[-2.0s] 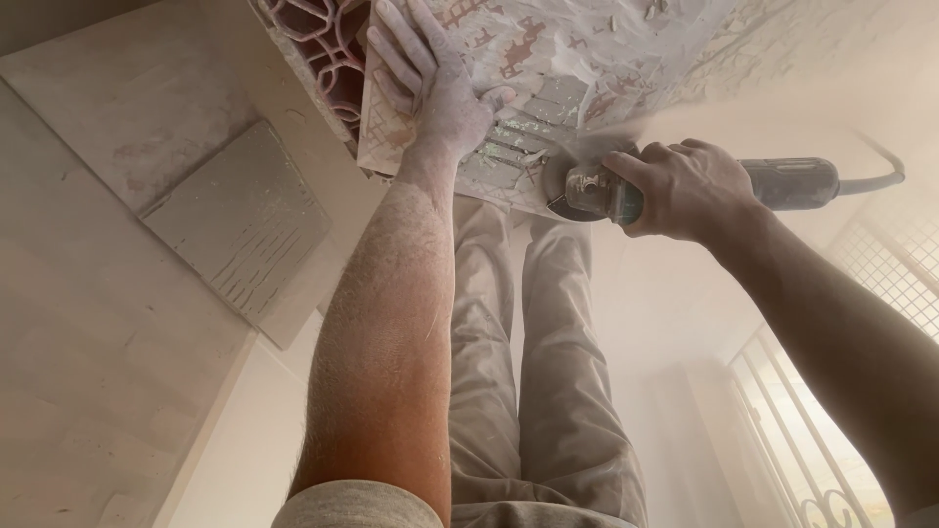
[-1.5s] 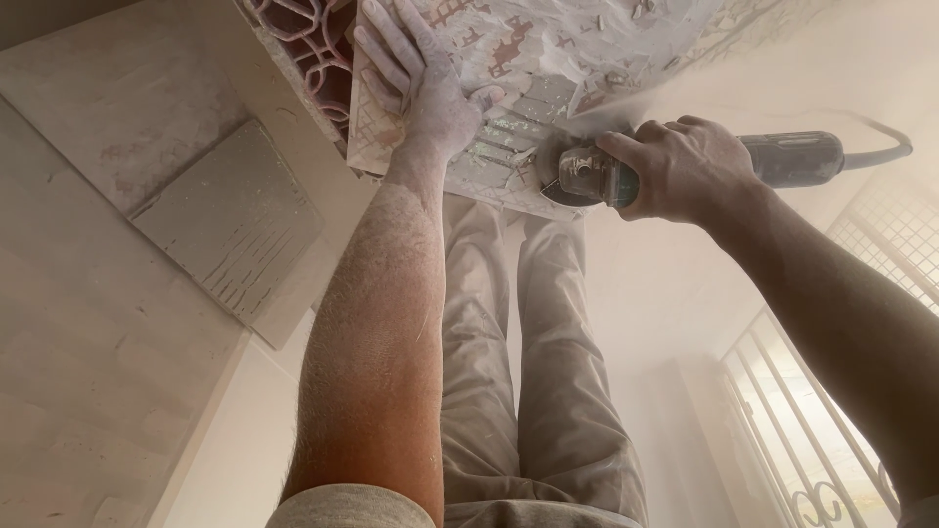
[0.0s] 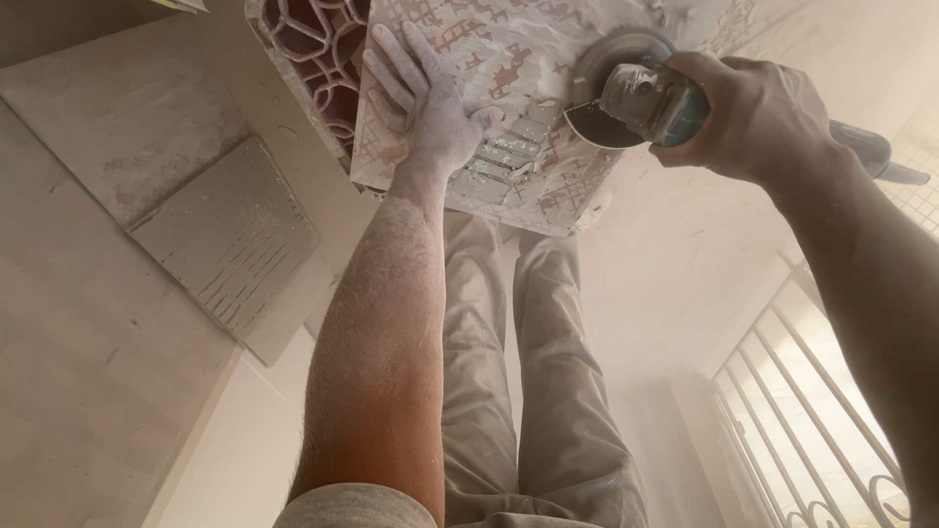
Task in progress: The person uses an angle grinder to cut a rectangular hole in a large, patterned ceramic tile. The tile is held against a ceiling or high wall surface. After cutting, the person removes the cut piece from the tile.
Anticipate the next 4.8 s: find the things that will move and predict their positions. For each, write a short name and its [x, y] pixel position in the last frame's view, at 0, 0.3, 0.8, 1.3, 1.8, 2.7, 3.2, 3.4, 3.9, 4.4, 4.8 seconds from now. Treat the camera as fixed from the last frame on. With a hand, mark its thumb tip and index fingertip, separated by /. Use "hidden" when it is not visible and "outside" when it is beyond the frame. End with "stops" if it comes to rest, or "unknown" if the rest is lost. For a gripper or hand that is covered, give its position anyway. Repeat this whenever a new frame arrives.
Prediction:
corded angle grinder: [697, 114] [672, 206] [598, 251] [596, 236] [589, 242] [566, 249] [554, 238] [551, 261] [525, 249] [531, 262] [516, 248]
left hand: [497, 112]/[400, 26] [498, 108]/[399, 24] [485, 110]/[413, 12] [452, 112]/[420, 45] [469, 115]/[415, 21] [469, 114]/[417, 18] [463, 110]/[415, 18] [453, 103]/[418, 22] [459, 103]/[415, 21] [449, 104]/[413, 28] [448, 98]/[414, 32]
right hand: [664, 149]/[660, 73] [648, 231]/[650, 170] [558, 269]/[552, 224] [554, 262]/[543, 210] [545, 259]/[544, 210] [522, 261]/[521, 208] [507, 249]/[510, 198] [511, 273]/[511, 222] [480, 260]/[482, 201] [490, 271]/[491, 216] [472, 260]/[475, 206]

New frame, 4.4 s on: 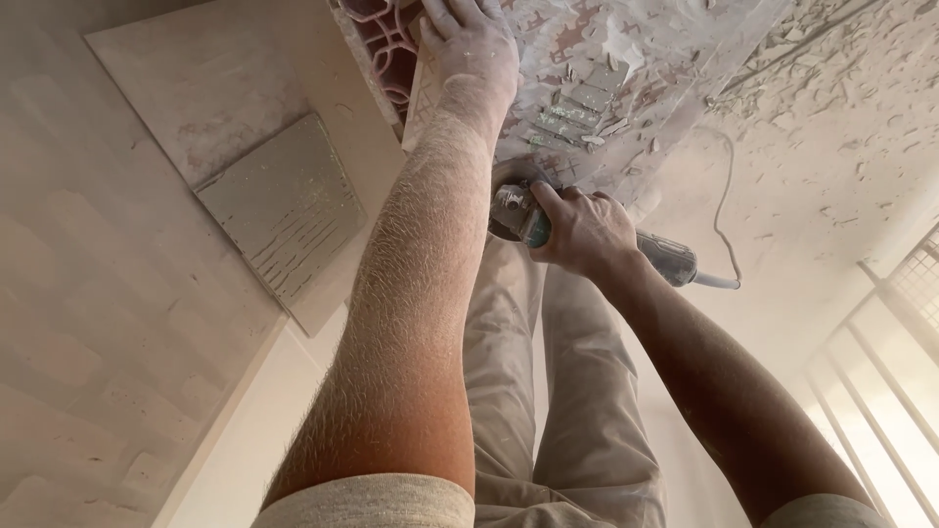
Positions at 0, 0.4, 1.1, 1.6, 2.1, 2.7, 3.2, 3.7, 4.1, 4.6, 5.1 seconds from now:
corded angle grinder: [577, 238] [562, 220] [562, 197] [610, 238] [628, 224] [633, 216] [645, 202] [653, 186] [660, 175] [674, 165] [683, 153]
left hand: [502, 70]/outside [501, 63]/outside [513, 55]/outside [482, 49]/outside [504, 68]/outside stops
right hand: [532, 245]/[538, 186] [514, 231]/[522, 174] [528, 217]/[548, 155] [572, 246]/[581, 191] [589, 236]/[585, 160] [590, 232]/[594, 163] [602, 219]/[609, 145] [611, 203]/[611, 127] [618, 195]/[617, 111] [627, 185]/[630, 100] [633, 181]/[635, 86]

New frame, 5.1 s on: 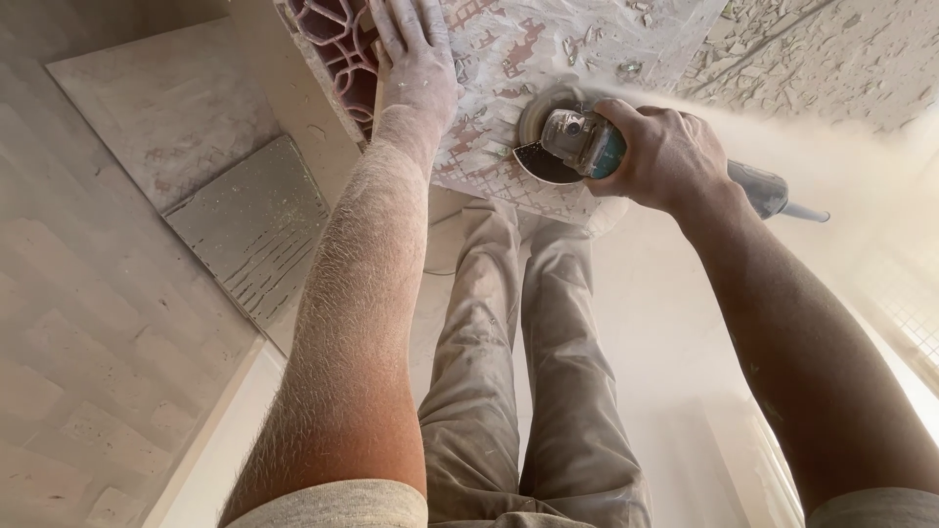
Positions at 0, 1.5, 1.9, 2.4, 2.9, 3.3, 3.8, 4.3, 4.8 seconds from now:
corded angle grinder: [634, 158] [679, 159] [698, 125] [692, 34] [678, 33] [663, 38] [705, 57] [642, 206] [657, 205]
large ceramic tile with red patterned back: [538, 59] [531, 46] [529, 30] [508, 43] [496, 42] [499, 40] [515, 52] [528, 56] [531, 55]
left hand: [463, 92]/outside [468, 66]/outside [438, 52]/outside [424, 82]/outside [434, 79]/outside [437, 74]/outside [430, 82]/outside [459, 79]/outside [457, 82]/outside
right hand: [589, 187]/[584, 97] [632, 174]/[635, 111] [640, 159]/[632, 94] [646, 126]/[593, 69] [647, 125]/[582, 69] [630, 109]/[599, 20] [670, 115]/[679, 27] [609, 235]/[620, 176] [628, 227]/[638, 163]

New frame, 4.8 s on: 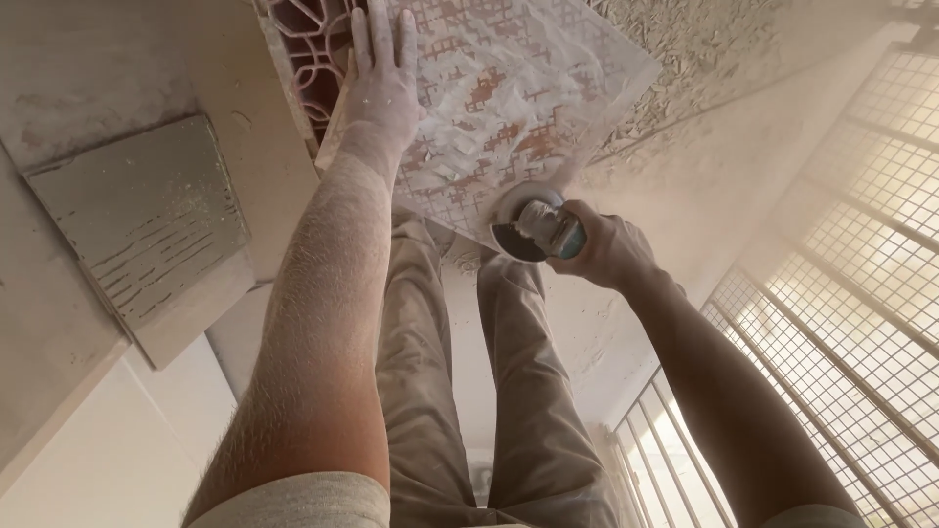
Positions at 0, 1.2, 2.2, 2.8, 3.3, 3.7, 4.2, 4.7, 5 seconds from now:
corded angle grinder: [578, 243] [549, 316] [536, 246] [538, 237] [533, 222] [533, 222] [543, 219] [534, 182] [541, 172]
large ceramic tile with red patterned back: [487, 97] [453, 93] [454, 91] [455, 93] [455, 92] [456, 92] [457, 91] [460, 90] [449, 89]
left hand: [416, 104]/[405, 10] [417, 159]/[348, 116] [350, 159]/[356, 77] [395, 173]/[356, 77] [368, 149]/[360, 79] [390, 167]/[362, 79] [383, 162]/[363, 79] [389, 162]/[365, 76] [400, 176]/[359, 76]
right hand: [554, 259]/[566, 207] [522, 319]/[552, 275] [502, 264]/[499, 207] [500, 258]/[498, 197] [494, 250]/[480, 176] [500, 245]/[477, 177] [506, 247]/[484, 189] [499, 213]/[480, 138] [503, 203]/[484, 129]

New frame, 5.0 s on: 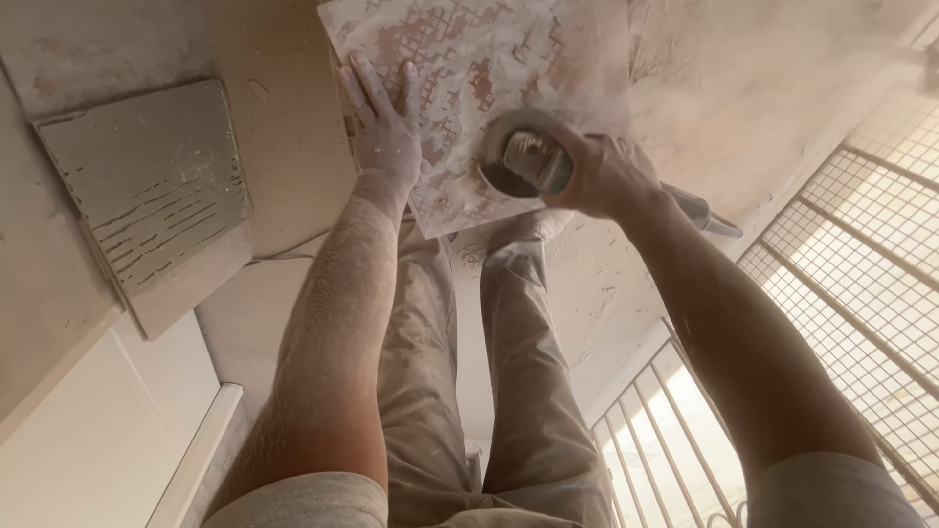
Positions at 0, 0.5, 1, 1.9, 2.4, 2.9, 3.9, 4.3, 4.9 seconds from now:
corded angle grinder: [584, 176] [569, 203] [552, 227] [513, 214] [520, 185] [494, 248] [511, 269] [504, 248] [560, 74]
left hand: [428, 166]/[407, 62] [424, 159]/[401, 63] [360, 124]/[419, 81] [377, 121]/[388, 65] [381, 129]/[385, 66] [383, 142]/[382, 69] [398, 146]/[382, 70] [396, 146]/[381, 71] [390, 147]/[381, 72]
right hand: [542, 203]/[532, 129] [523, 229]/[519, 155] [508, 250]/[476, 176] [481, 237]/[456, 161] [497, 228]/[492, 158] [471, 265]/[469, 201] [479, 286]/[479, 228] [478, 274]/[472, 205] [528, 120]/[539, 52]

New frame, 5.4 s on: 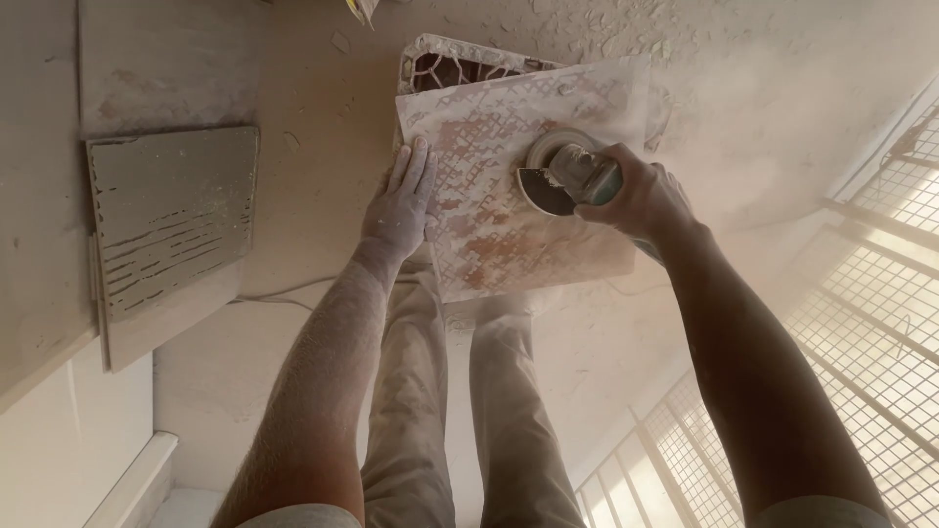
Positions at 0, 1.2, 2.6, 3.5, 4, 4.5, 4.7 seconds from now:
corded angle grinder: [605, 185] [456, 170] [545, 137] [638, 436] [642, 388] [633, 378] [632, 376]
large ceramic tile with red patterned back: [528, 183] [541, 185] [551, 169] [525, 215] [566, 190] [547, 186] [549, 182]
left hand: [429, 225]/[432, 160] [461, 297]/[460, 300] [453, 303]/[456, 296] [505, 224]/[448, 182] [594, 222]/[553, 151] [567, 215]/[531, 147] [565, 213]/[531, 145]
right hand: [571, 222]/[586, 171] [433, 200]/[439, 143] [512, 165]/[533, 107] [641, 430]/[645, 405] [656, 366]/[644, 352] [629, 351]/[626, 343] [626, 351]/[623, 343]

